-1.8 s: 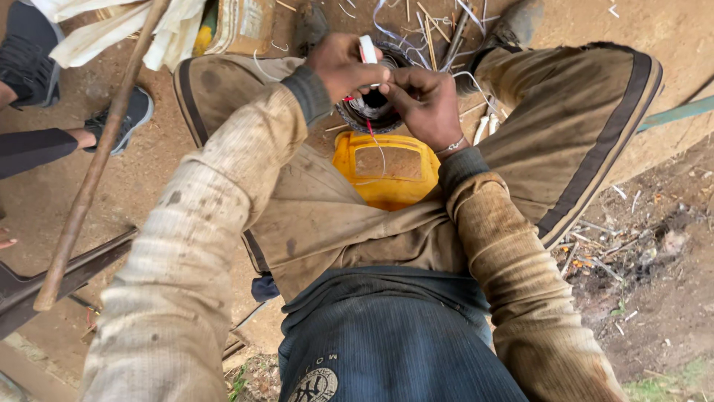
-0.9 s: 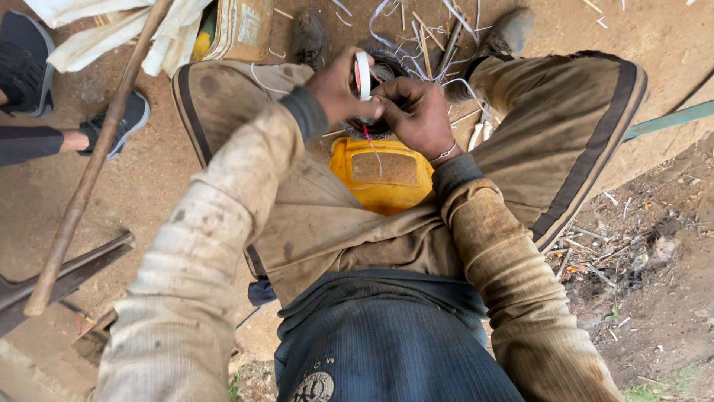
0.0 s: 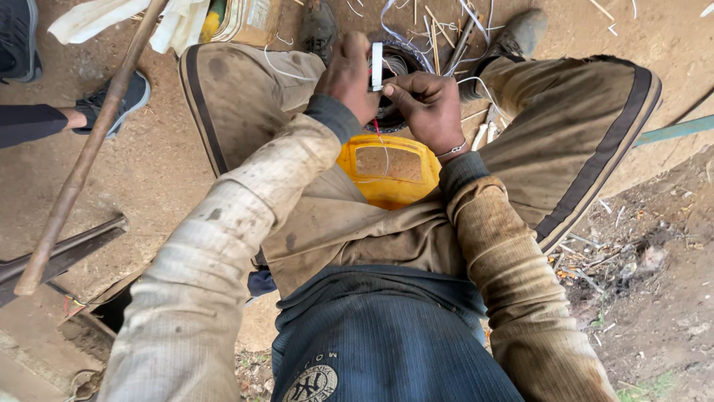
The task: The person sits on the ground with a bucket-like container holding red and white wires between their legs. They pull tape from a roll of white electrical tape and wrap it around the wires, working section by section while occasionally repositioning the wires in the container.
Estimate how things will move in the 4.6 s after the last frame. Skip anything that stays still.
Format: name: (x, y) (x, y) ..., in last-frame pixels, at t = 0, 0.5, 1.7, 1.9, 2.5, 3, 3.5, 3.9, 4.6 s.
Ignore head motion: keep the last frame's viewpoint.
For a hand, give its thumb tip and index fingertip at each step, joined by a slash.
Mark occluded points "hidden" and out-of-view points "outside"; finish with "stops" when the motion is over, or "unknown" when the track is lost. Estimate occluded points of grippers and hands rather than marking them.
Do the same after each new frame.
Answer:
roll of white electrical tape: (376, 66) (383, 47) (371, 56) (373, 63) (374, 73) (372, 60) (384, 111) (380, 61) (373, 71)
white lead wire with taped splice: (382, 88) (390, 79) (387, 87) (397, 80) (383, 91) (388, 89) (400, 85) (388, 86) (396, 83)
left hand: (382, 87)/(365, 33) (394, 70)/(386, 64) (394, 76)/(386, 72) (399, 87)/(386, 54) (389, 90)/(364, 35) (395, 78)/(390, 83) (391, 130)/(387, 88) (375, 87)/(369, 22) (390, 98)/(387, 54)

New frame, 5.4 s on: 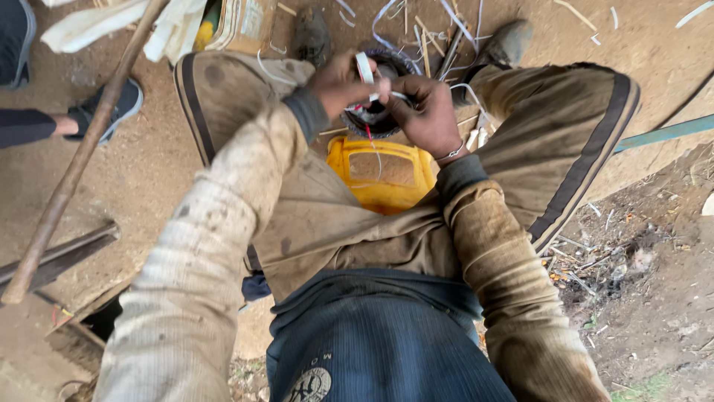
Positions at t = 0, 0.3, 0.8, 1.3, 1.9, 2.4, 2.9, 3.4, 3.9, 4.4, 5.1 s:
roll of white electrical tape: (365, 70) (357, 74) (372, 122) (363, 76) (359, 110) (366, 75) (364, 58) (365, 117) (378, 71) (363, 70) (380, 66)
white lead wire with taped splice: (393, 95) (394, 98) (381, 99) (391, 95) (386, 90) (385, 94) (378, 89) (382, 89) (396, 90) (386, 81) (392, 88)
left hand: (388, 95)/(375, 58) (378, 92)/(367, 68) (377, 143)/(376, 109) (373, 103)/(349, 39) (368, 133)/(369, 90) (355, 94)/(344, 57) (382, 80)/(378, 66) (370, 128)/(378, 101) (382, 103)/(378, 53) (377, 93)/(375, 55) (386, 88)/(372, 31)
right hand: (384, 99)/(382, 91) (384, 102)/(382, 92) (380, 101)/(376, 97) (380, 99)/(380, 92) (380, 94)/(380, 86) (379, 97)/(378, 91) (382, 97)/(380, 81) (384, 93)/(383, 90) (388, 99)/(389, 83) (380, 83)/(383, 76) (384, 90)/(388, 84)

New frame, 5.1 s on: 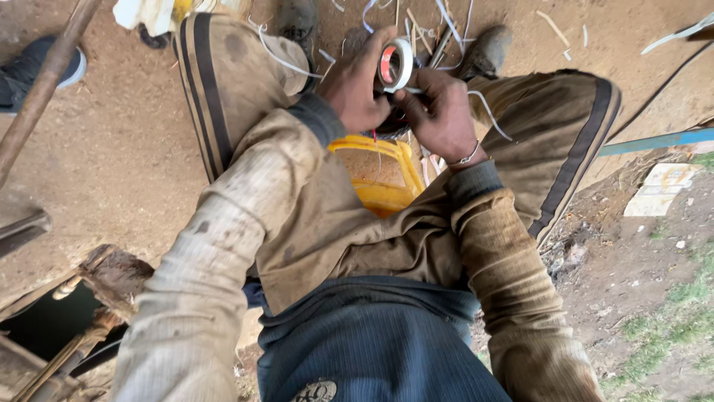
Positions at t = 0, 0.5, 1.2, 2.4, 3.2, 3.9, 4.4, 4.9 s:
roll of white electrical tape: (395, 65) (382, 68) (401, 55) (390, 42) (385, 60) (411, 40) (385, 43) (379, 61)
white lead wire with taped splice: (408, 90) (410, 78) (410, 80) (402, 78) (397, 73) (416, 63) (404, 77) (403, 60)
left hand: (397, 89)/(393, 28) (399, 93)/(398, 46) (404, 86)/(397, 45) (408, 62)/(399, 46) (402, 80)/(371, 52) (398, 71)/(398, 63) (396, 74)/(394, 50) (394, 82)/(381, 41)
right hand: (400, 92)/(404, 86) (402, 79)/(403, 73) (407, 83)/(409, 79) (404, 82)/(404, 77) (399, 74)/(403, 75) (405, 68)/(420, 62) (401, 80)/(409, 78) (406, 59)/(404, 59)

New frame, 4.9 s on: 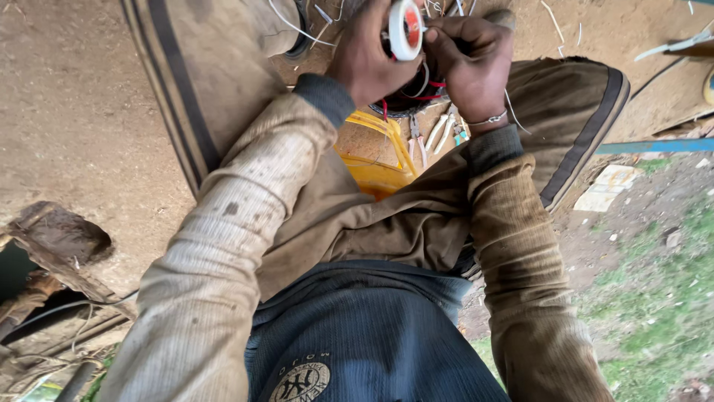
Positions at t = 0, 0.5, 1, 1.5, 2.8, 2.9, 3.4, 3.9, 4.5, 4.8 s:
roll of white electrical tape: (406, 29) (401, 17) (408, 43) (415, 74) (414, 60) (416, 62) (411, 70) (413, 19) (406, 65) (400, 85)
white lead wire with taped splice: (428, 31) (406, 43) (421, 37) (421, 42) (418, 37) (417, 37) (414, 43) (426, 50) (413, 47) (412, 70)
left hand: (419, 55)/(412, 6) (411, 40)/outside (413, 28)/(411, 30) (415, 77)/(414, 49) (393, 50)/(398, 44) (403, 59)/(402, 32) (399, 47)/(405, 45) (411, 57)/(416, 44) (397, 73)/(408, 73) (389, 87)/(399, 83)
right hand: (432, 31)/(429, 30) (413, 44)/(414, 41) (418, 46)/(420, 40) (424, 36)/(429, 38) (428, 37)/(427, 39) (431, 38)/(430, 39) (423, 46)/(421, 45) (423, 56)/(425, 41) (433, 79)/(409, 70) (434, 86)/(413, 91)

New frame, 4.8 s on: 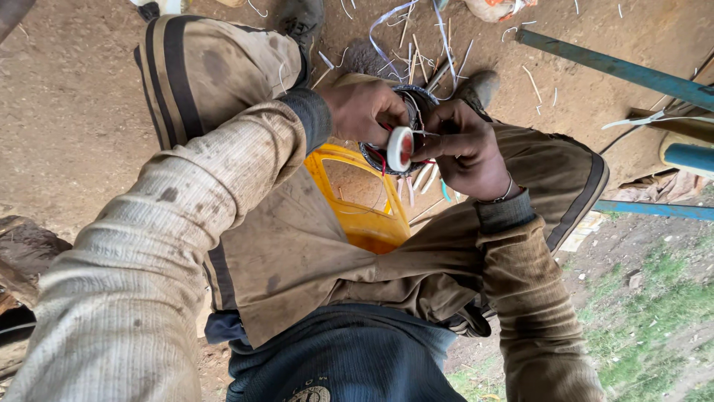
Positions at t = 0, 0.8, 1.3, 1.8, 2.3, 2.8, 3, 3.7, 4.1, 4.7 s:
roll of white electrical tape: (400, 148) (410, 114) (431, 101) (428, 127) (419, 131) (414, 151) (416, 107) (416, 108) (414, 153) (415, 154)
white lead wire with taped splice: (411, 131) (410, 132) (418, 124) (428, 129) (420, 112) (425, 136) (406, 128) (413, 132) (425, 133) (427, 136)
left hand: (389, 145)/(398, 140) (412, 144)/(410, 101) (411, 129)/(409, 130) (414, 137)/(400, 132) (409, 143)/(391, 136) (413, 146)/(392, 138) (414, 134)/(391, 128) (418, 140)/(386, 131) (416, 137)/(402, 138) (415, 123)/(403, 140)
right hand: (431, 151)/(413, 156) (429, 142)/(424, 135) (419, 129)/(421, 116) (446, 134)/(445, 141) (418, 118)/(418, 125) (442, 159)/(426, 154) (423, 135)/(421, 125) (422, 135)/(421, 126) (443, 159)/(430, 156) (432, 160)/(420, 156)

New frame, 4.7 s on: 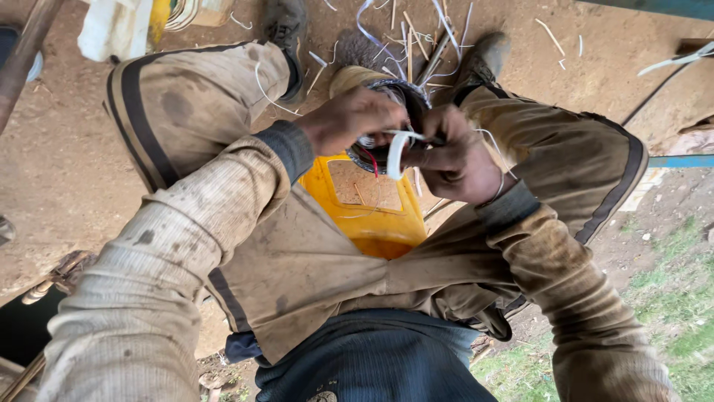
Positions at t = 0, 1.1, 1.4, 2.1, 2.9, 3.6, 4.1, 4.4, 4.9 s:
roll of white electrical tape: (398, 155) (415, 115) (394, 108) (392, 106) (402, 103) (415, 100) (405, 101) (417, 126) (411, 103)
white lead wire with taped splice: (408, 134) (403, 135) (396, 131) (395, 130) (382, 129) (391, 126) stops
left hand: (393, 123)/(385, 141) (397, 130)/(398, 129) (399, 142)/(380, 130) (395, 140)/(379, 124) (399, 136)/(387, 124) (402, 135)/(396, 126) (408, 135)/(398, 122) (409, 109)/(398, 137) (412, 130)/(394, 125)
right hand: (419, 158)/(403, 158) (405, 152)/(402, 132) (420, 141)/(415, 132) (411, 144)/(416, 139) (395, 141)/(400, 125) (405, 138)/(408, 121) (418, 140)/(423, 128) (414, 156)/(414, 139) (407, 141)/(413, 123)

